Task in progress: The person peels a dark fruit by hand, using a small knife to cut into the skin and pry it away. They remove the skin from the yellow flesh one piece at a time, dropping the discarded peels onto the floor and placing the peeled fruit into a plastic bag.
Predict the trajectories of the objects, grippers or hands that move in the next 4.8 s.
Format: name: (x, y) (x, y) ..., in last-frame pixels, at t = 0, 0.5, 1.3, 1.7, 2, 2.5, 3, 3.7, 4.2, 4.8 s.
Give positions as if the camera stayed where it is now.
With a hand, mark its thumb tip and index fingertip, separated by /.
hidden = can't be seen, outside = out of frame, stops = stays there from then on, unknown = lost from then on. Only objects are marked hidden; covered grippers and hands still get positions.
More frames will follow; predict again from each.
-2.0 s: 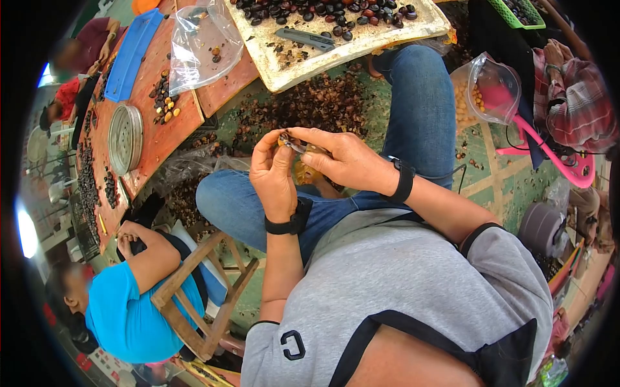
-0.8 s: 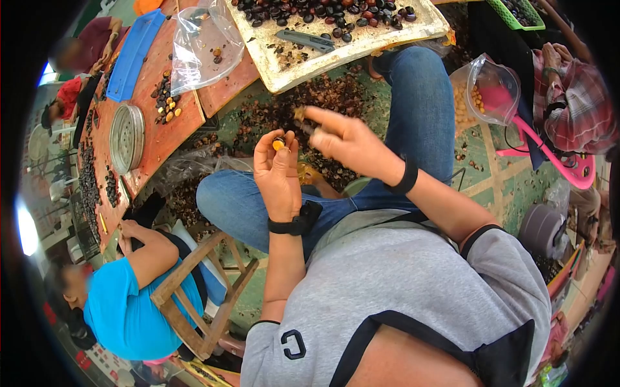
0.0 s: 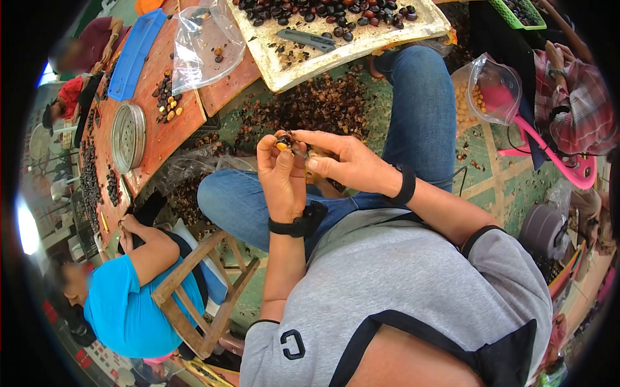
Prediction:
small knife: (306, 154) (305, 153) (305, 151) (308, 144) (308, 144) (314, 146) (311, 145) (309, 137) (315, 143) (323, 131)
partly peeled yellow fruit: (283, 144) (284, 147) (287, 144) (295, 147) (294, 142) (295, 141) (296, 139) (291, 138) (293, 135) (304, 130)
left hand: (283, 153)/(275, 138) (284, 155)/(276, 140) (290, 146)/(281, 133) (299, 151)/(290, 138) (291, 149)/(286, 134) (296, 146)/(287, 130) (299, 146)/(287, 130) (287, 145)/(282, 130) (291, 142)/(287, 127) (303, 135)/(301, 120)
right hand: (311, 162)/(297, 134) (311, 165)/(291, 136) (308, 161)/(296, 133) (315, 147)/(300, 137) (310, 150)/(299, 132) (318, 155)/(308, 128) (311, 152)/(304, 131) (316, 142)/(302, 131) (321, 153)/(309, 126) (329, 141)/(319, 115)

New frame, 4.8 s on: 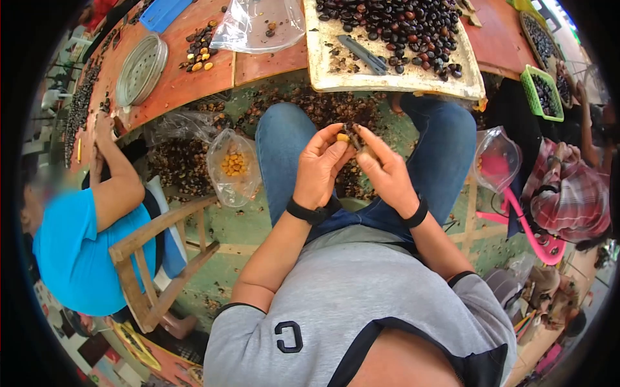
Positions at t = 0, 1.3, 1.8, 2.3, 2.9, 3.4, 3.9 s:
small knife: (358, 145) hidden (347, 143) (369, 130) (350, 140) (352, 136) (350, 145)
dark round fruit: (270, 33) (270, 33) (266, 29) (297, 78) (330, 126) (333, 126) (316, 123)
left hand: (341, 142)/(341, 127) (231, 164)/(232, 159) (270, 29)/(264, 20) (307, 80)/(300, 67) (337, 133)/(333, 110) (342, 134)/(338, 115) (315, 127)/(319, 111)
right hand: (362, 157)/(360, 129) (347, 148)/(346, 135) (342, 153)/(345, 131) (361, 136)/(366, 135) (351, 149)/(347, 121) (354, 143)/(345, 129) (352, 157)/(349, 130)

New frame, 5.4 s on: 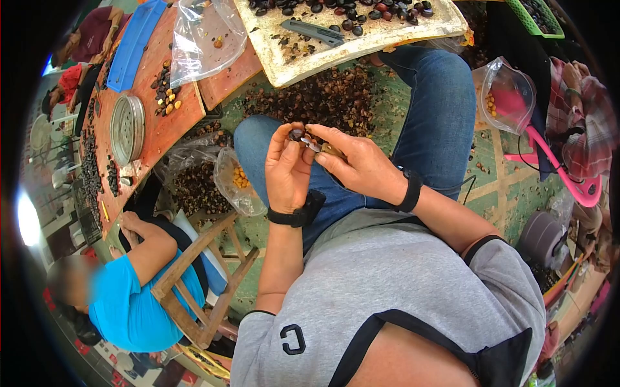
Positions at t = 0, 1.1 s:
small knife: (318, 146) (342, 103)
right hand: (324, 157)/(313, 124) (339, 112)/(337, 96)

